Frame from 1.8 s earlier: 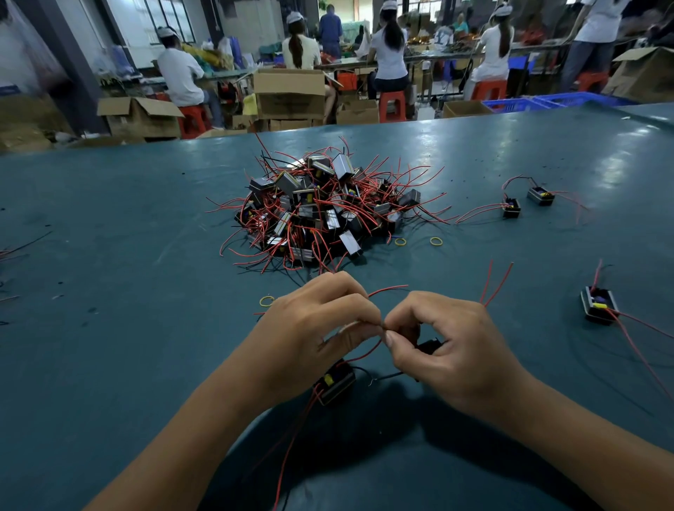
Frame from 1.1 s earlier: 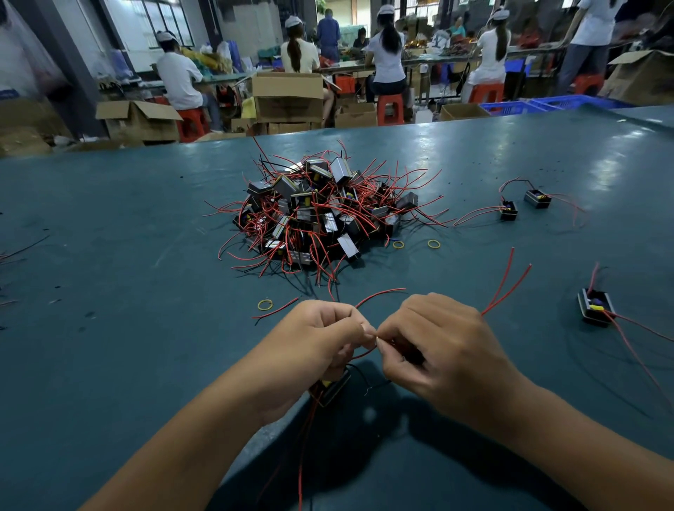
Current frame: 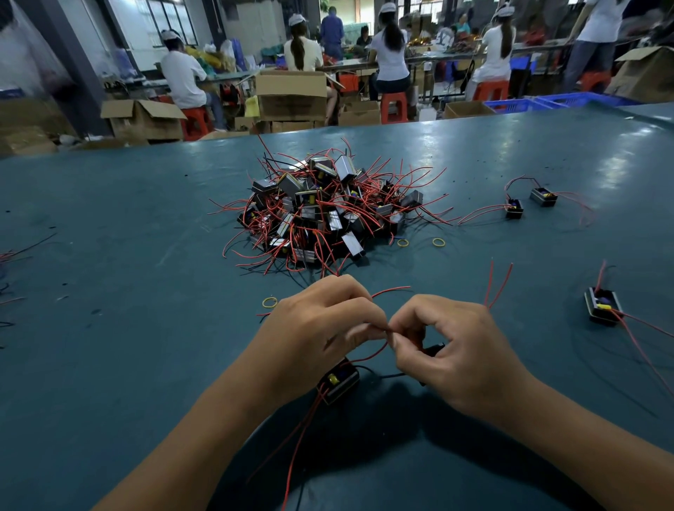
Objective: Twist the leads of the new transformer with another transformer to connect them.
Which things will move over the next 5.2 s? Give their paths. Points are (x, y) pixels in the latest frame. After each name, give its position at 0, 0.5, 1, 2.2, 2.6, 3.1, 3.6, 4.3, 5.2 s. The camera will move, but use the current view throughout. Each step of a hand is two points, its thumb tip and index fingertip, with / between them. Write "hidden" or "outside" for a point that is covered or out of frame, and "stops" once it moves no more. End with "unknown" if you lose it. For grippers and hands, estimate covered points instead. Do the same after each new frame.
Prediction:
black and silver transformer with red leads: (338, 381) (340, 383) (345, 378) (347, 385) (345, 378) (343, 371) (345, 369) (344, 363) (370, 320)
black and silver transformer with red leads: (432, 355) (430, 352) (431, 353) (429, 351) (432, 345) (429, 347) (426, 349) (429, 347) (396, 321)
left hand: (382, 320)/(383, 320) (383, 317)/(377, 326) (394, 319)/(388, 324) (384, 322)/(380, 347) (396, 330)/(392, 333) (372, 320)/(370, 322) (385, 337)/(381, 337) (365, 334)/(334, 330) (380, 313)/(376, 317)
right hand: (391, 337)/(397, 344) (391, 333)/(396, 338) (396, 325)/(403, 335) (393, 325)/(401, 337) (400, 316)/(405, 325) (402, 310)/(406, 316) (405, 312)/(403, 303) (424, 351)/(407, 303) (398, 318)/(407, 322)

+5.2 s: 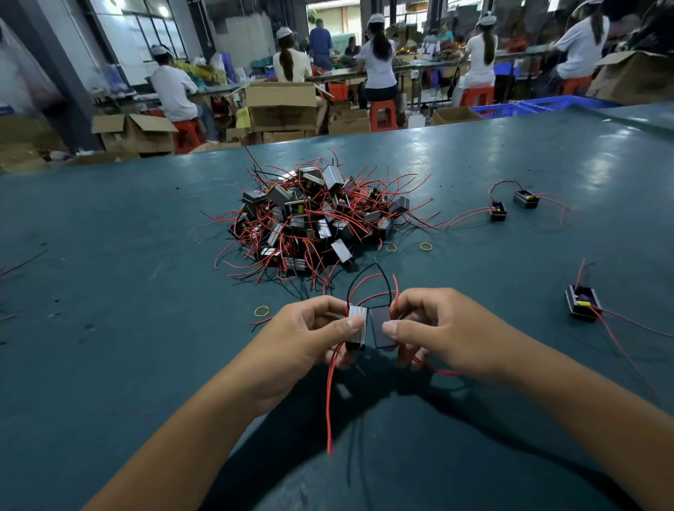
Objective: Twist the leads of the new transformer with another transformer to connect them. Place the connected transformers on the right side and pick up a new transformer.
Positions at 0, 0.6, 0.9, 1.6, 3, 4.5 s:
black and silver transformer with red leads: (356, 327) (359, 322) (357, 331) (371, 342) (361, 322) hidden
left hand: (364, 320)/(363, 323) (361, 316)/(373, 324) (364, 324)/(368, 335) (379, 334)/(377, 350) (371, 317)/(362, 316) (367, 322)/(359, 340)
right hand: (384, 324)/(393, 327) (376, 328)/(381, 326) (389, 321)/(394, 284) (366, 366)/(368, 331) (379, 329)/(394, 321) (443, 181)/(441, 187)

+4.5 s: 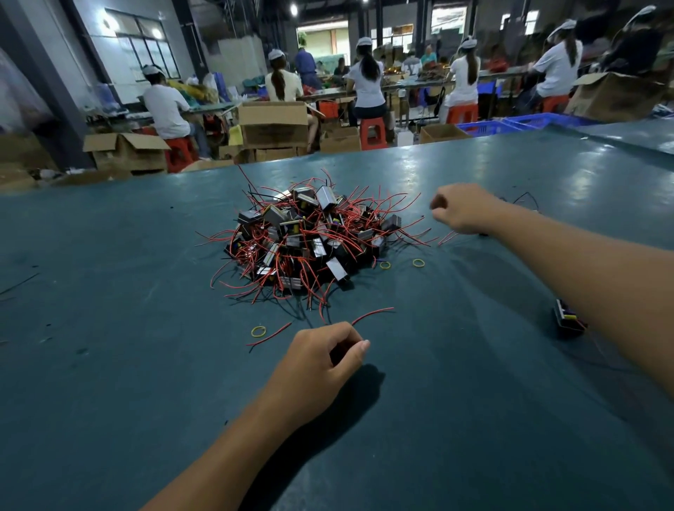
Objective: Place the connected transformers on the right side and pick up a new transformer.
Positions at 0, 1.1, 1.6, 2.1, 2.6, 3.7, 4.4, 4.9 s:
black and silver transformer with red leads: (391, 223) (387, 221) (407, 207) (360, 349) (356, 330) (343, 343) (339, 347) (346, 352)
left hand: (367, 340)/(359, 359) (365, 338)/(357, 354) (366, 341)/(357, 358) (360, 315)/(366, 324) (364, 341)/(359, 314) (346, 342)/(342, 330) (338, 338)/(342, 336) (306, 324)/(303, 338)
right hand: (434, 202)/(432, 207) (383, 215)/(399, 210) (405, 192)/(411, 205) (377, 351)/(356, 332) (394, 322)/(394, 326) (396, 318)/(402, 334) (395, 319)/(411, 337) (401, 322)/(417, 339)

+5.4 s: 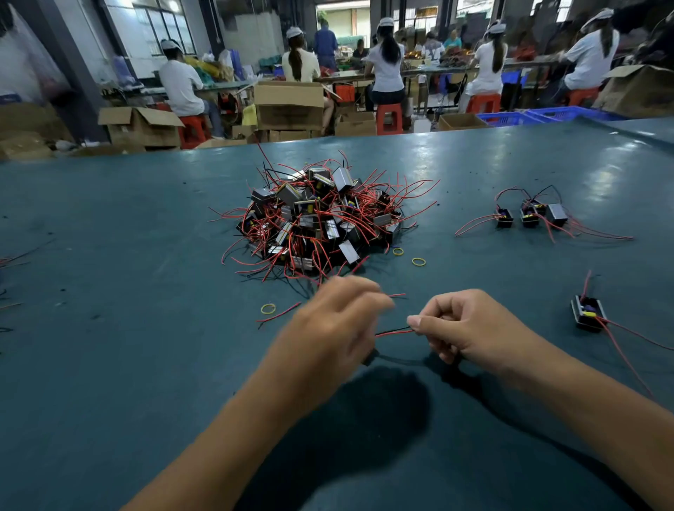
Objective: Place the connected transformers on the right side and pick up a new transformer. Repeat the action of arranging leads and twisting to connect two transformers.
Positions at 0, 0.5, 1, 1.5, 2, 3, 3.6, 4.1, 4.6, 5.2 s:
black and silver transformer with red leads: (368, 354) (359, 376) (356, 364) (359, 358) (356, 349) (339, 342) (329, 335) hidden hidden hidden
black and silver transformer with red leads: (350, 253) (350, 253) (350, 253) (350, 253) (350, 253) (348, 252) (429, 245) (415, 275) (394, 287) (400, 288)
left hand: (369, 309)/(382, 297) (378, 355)/(379, 348) (365, 338)/(362, 346) (363, 337)/(370, 330) (379, 337)/(376, 342) (366, 333)/(359, 334) (350, 327)/(344, 325) (352, 315)/(345, 303) (389, 325)/(394, 337) (375, 320)/(373, 328)
right hand: (406, 318)/(423, 333) (401, 318)/(419, 335) (402, 325)/(419, 338) (419, 340)/(424, 347) (413, 338)/(421, 343) (338, 255)/(361, 263) (429, 247)/(427, 260) (419, 273)/(414, 294) (398, 287)/(394, 305) (406, 290)/(396, 308)

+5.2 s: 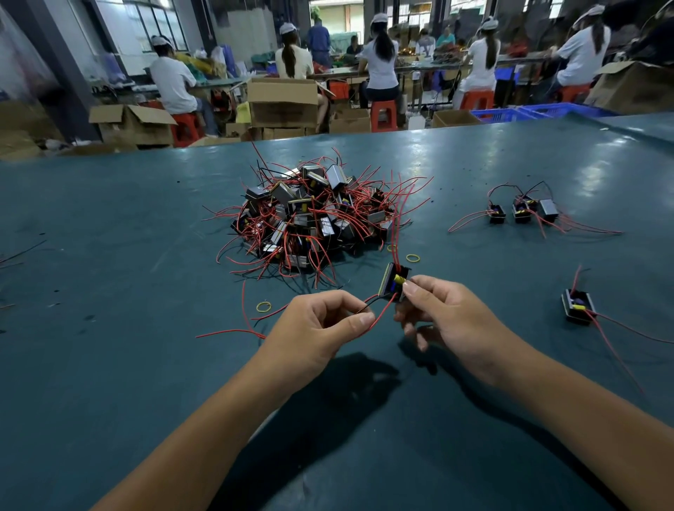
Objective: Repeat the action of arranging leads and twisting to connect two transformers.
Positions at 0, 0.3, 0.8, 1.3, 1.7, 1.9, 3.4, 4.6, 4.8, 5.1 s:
black and silver transformer with red leads: (395, 282) (402, 290) (392, 319) (392, 328) (418, 332) (423, 332) (426, 329) (425, 352) (421, 350) (423, 338)
left hand: (370, 314)/(369, 322) (354, 315)/(359, 317) (363, 326)/(361, 319) (365, 328)/(364, 313) (367, 332)/(364, 320) (360, 337)/(361, 324) (358, 324)/(360, 326) (368, 328)/(368, 328) (363, 331)/(363, 333) (338, 306)/(336, 300)
right hand: (401, 285)/(392, 302) (408, 285)/(410, 314) (374, 344)/(393, 353) (373, 325)/(376, 329) (395, 307)/(404, 317) (400, 304)/(408, 315) (392, 320)/(395, 324) (380, 334)/(381, 336) (377, 333)/(382, 339) (386, 316)/(389, 321)

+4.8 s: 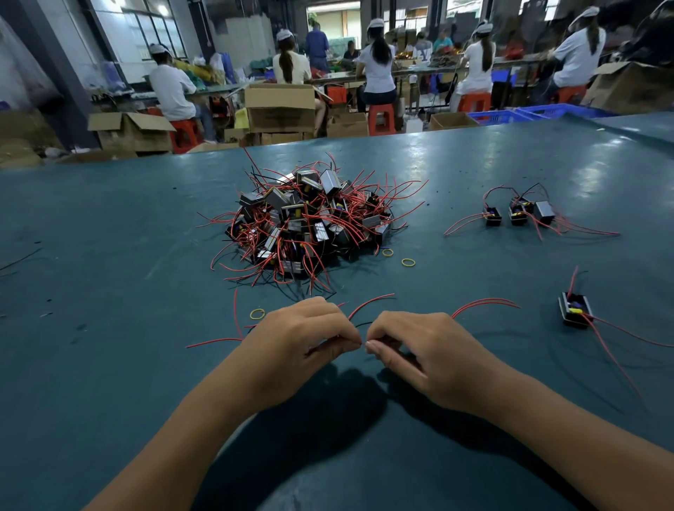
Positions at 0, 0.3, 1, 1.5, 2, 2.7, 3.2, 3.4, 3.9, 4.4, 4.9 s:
black and silver transformer with red leads: hidden (300, 354) (329, 366) hidden hidden hidden hidden hidden (351, 380) (351, 382) (346, 382)
black and silver transformer with red leads: (411, 358) (413, 346) (418, 319) (420, 321) (416, 321) (416, 319) (418, 318) (418, 318) (419, 318) (420, 317) hidden
left hand: (354, 339)/(355, 340) (329, 312)/(328, 306) (352, 323)/(350, 329) (355, 322)/(353, 329) (358, 325)/(356, 330) (362, 322)/(361, 329) (371, 328)/(366, 333) (371, 328)/(367, 332) (371, 328)/(367, 332) (373, 322)/(369, 325) (371, 313)/(361, 324)
right hand: (368, 341)/(374, 346) (377, 322)/(381, 328) (386, 310)/(384, 315) (387, 308)/(383, 315) (383, 308)/(377, 314) (381, 307)/(375, 314) (377, 310)/(377, 315) (377, 312)/(377, 315) (375, 314)/(377, 313) (375, 313)/(379, 313) (371, 326)/(375, 329)

